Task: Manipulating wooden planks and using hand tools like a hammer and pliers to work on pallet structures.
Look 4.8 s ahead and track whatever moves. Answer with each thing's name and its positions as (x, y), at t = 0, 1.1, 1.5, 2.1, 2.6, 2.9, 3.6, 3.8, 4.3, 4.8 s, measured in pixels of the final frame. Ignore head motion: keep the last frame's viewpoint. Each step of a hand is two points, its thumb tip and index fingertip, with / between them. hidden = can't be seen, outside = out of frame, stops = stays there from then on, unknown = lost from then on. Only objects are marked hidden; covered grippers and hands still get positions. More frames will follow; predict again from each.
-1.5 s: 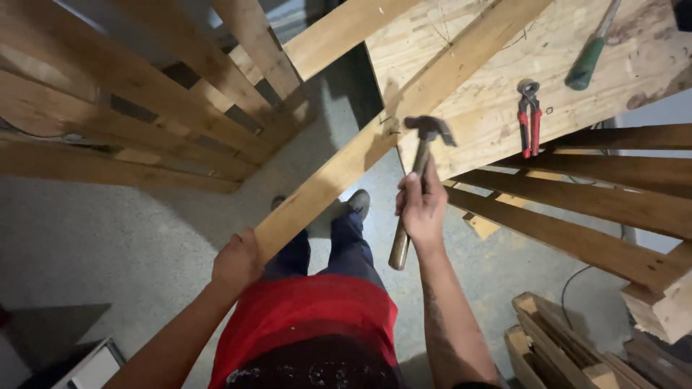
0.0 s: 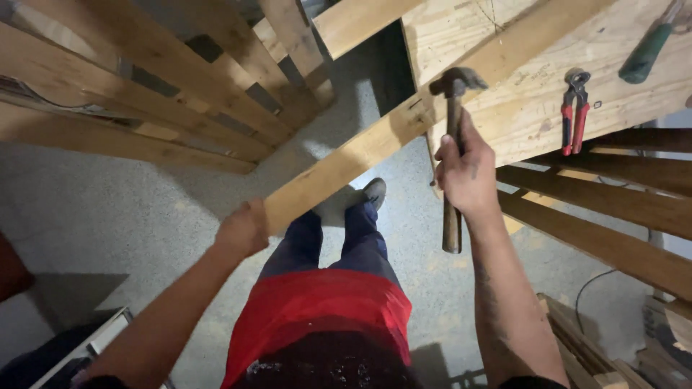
claw hammer: (454, 146) (468, 127) (451, 148) (434, 154) (419, 157) (435, 172) (415, 164) (427, 162) (454, 195) (538, 108)
shorter wooden plank: (416, 117) (422, 113) (422, 113) (417, 112) (416, 116) (416, 116) (418, 110) (420, 111) (422, 110) (447, 59)
left hand: (264, 235)/(254, 212) (253, 219)/(246, 202) (256, 222)/(249, 207) (254, 230)/(247, 213) (254, 220)/(249, 208) (252, 221)/(245, 208) (253, 215)/(247, 195) (255, 217)/(248, 194) (255, 239)/(254, 199) (310, 164)/(311, 168)
right hand: (447, 136)/(457, 107) (459, 132)/(477, 92) (439, 151)/(442, 134) (421, 161)/(436, 134) (412, 155)/(426, 130) (424, 171)/(436, 147) (411, 167)/(424, 144) (412, 160)/(429, 138) (448, 189)/(469, 172) (531, 110)/(538, 109)

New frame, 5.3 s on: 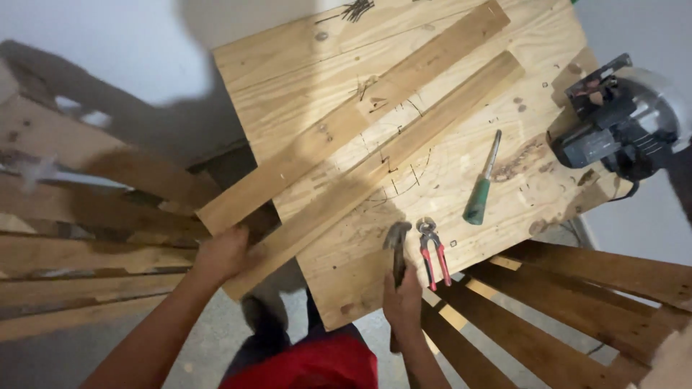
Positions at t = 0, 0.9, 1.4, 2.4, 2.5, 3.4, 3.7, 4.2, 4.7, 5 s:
claw hammer: (398, 272) outside outside (292, 358) (301, 349) (291, 348) (301, 342) (314, 341) (384, 284) (379, 292)
longer wooden plank: (362, 110) (325, 267) (337, 261) (332, 269) (332, 266) (326, 275) (323, 276) (320, 279) (312, 233) (285, 194)
left hand: (264, 246)/(249, 234) outside/(189, 351) (226, 375)/(216, 335) (225, 385)/(215, 335) (225, 388)/(215, 337) (220, 384)/(214, 340) (217, 388)/(212, 341) (219, 384)/(212, 342) (206, 364)/(215, 311) (204, 294)/(215, 294)
right hand: (390, 269)/(397, 260) outside outside/(297, 381) (287, 351)/(303, 323) (289, 354)/(306, 326) (284, 354)/(290, 327) (293, 341)/(298, 316) (303, 344)/(309, 319) (376, 302)/(393, 274) (366, 299)/(388, 271)

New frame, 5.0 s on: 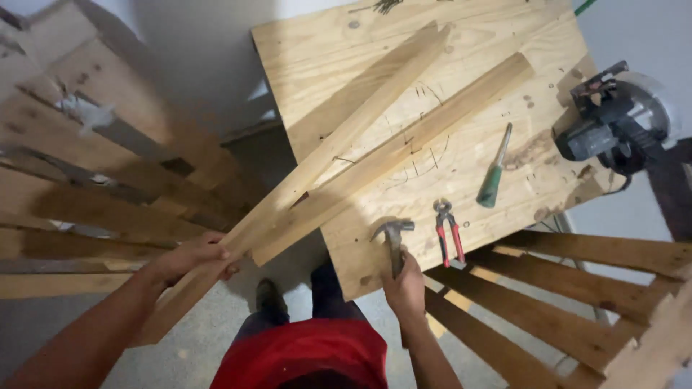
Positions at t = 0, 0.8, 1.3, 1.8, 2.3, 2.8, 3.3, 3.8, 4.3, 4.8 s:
claw hammer: (397, 265) (352, 118) (292, 97) (395, 94) (448, 96) (448, 115) (495, 107) (463, 93) (445, 94) (492, 95)
shorter wooden plank: (402, 149) (402, 149) (402, 149) (402, 149) (402, 149) (406, 163) (411, 154) (400, 154) (398, 163) (396, 162)
longer wooden plank: (314, 168) (309, 135) (307, 145) (313, 140) stops
left hand: (239, 252)/(246, 256) (238, 193)/(232, 190) (318, 171)/(314, 136) (316, 166)/(312, 131) (389, 166)/(385, 170) (398, 157)/(401, 154) (428, 137)/(426, 132) (383, 140)/(381, 147) (384, 158)/(384, 157) (385, 158)/(385, 158)
right hand: (385, 270)/(405, 246) (346, 128)/(351, 136) (300, 113)/(305, 111) (419, 81)/(436, 76) (452, 100)/(455, 97) (462, 109)/(470, 111) (524, 91)/(532, 93) (462, 93)/(466, 94) (445, 93)/(447, 93) (517, 75)/(523, 81)

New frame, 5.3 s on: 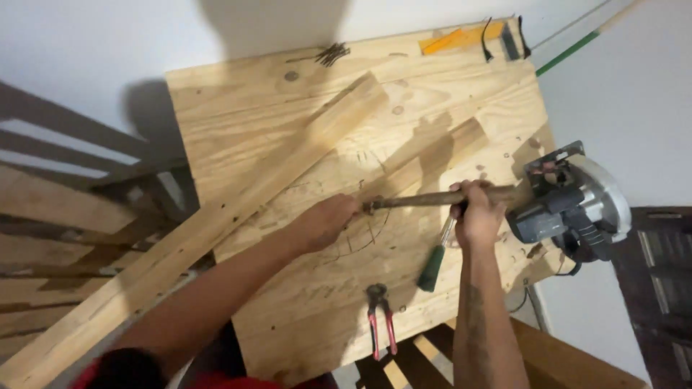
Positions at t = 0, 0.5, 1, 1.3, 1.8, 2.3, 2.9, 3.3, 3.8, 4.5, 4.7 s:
claw hammer: (432, 199) (408, 222) (415, 261) (376, 312) (326, 348) (324, 351) (334, 358) (304, 357) stops
shorter wooden plank: (351, 214) (343, 222) (343, 222) (343, 222) (343, 222) (342, 229) (339, 253) outside outside outside outside
longer wooden plank: (227, 212) (227, 212) (233, 214) (250, 210) (345, 226) (357, 227) (333, 255) outside outside hidden hidden
left hand: (356, 212)/(361, 207) (326, 89)/(327, 79) (236, 251)/(223, 187) (239, 237)/(230, 208) (315, 261)/(310, 211) (336, 259)/(332, 210) (302, 301)/(301, 247) outside outside unknown
right hand: (467, 181)/(471, 187) (429, 213)/(433, 218) (445, 272)/(439, 267) (426, 322)/(417, 318) (373, 366)/(357, 361) (366, 362)/(349, 369) (342, 352)/(333, 351) outside outside outside outside

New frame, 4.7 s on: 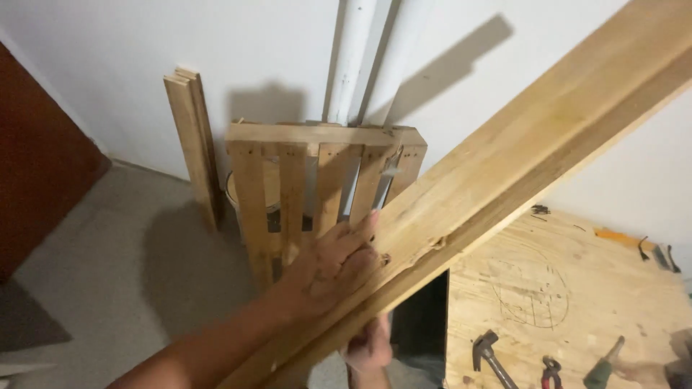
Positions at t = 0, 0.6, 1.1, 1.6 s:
shorter wooden plank: (432, 265) (337, 256) (238, 191) (206, 142)
longer wooden plank: (416, 229) (297, 206) (176, 173) (172, 121)
left hand: (372, 255)/(374, 236) (263, 227)/(277, 200) (96, 239)/(153, 164) (155, 182)/(156, 114)
right hand: (376, 322)/(372, 272) (300, 286)/(300, 248) (185, 227)/(202, 188) (178, 148)/(183, 135)

